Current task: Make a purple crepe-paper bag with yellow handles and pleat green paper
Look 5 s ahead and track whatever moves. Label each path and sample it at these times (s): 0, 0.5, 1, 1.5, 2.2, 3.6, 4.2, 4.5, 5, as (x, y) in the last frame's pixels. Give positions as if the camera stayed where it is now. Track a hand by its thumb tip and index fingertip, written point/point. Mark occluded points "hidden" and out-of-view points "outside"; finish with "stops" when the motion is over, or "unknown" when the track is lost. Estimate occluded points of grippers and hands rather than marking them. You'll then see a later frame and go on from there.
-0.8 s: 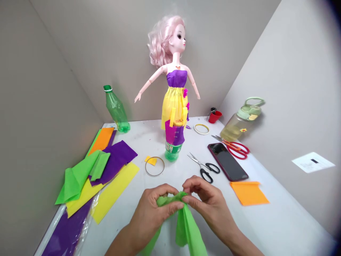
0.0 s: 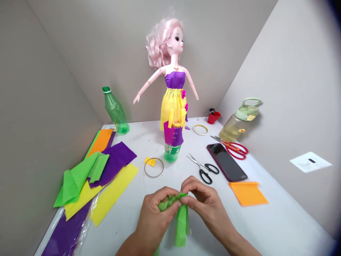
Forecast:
pleated green crepe paper strip: (181, 213) (187, 209) (185, 212) (186, 210) (188, 218) (187, 213) (187, 214) stops
right hand: (181, 197)/(184, 200) (183, 196)/(185, 194) (182, 197)/(185, 197) (184, 195)/(185, 198) (183, 205)/(184, 205) (182, 200)/(183, 201) (184, 202)/(185, 202) (183, 202)/(185, 202) (183, 205)/(185, 204)

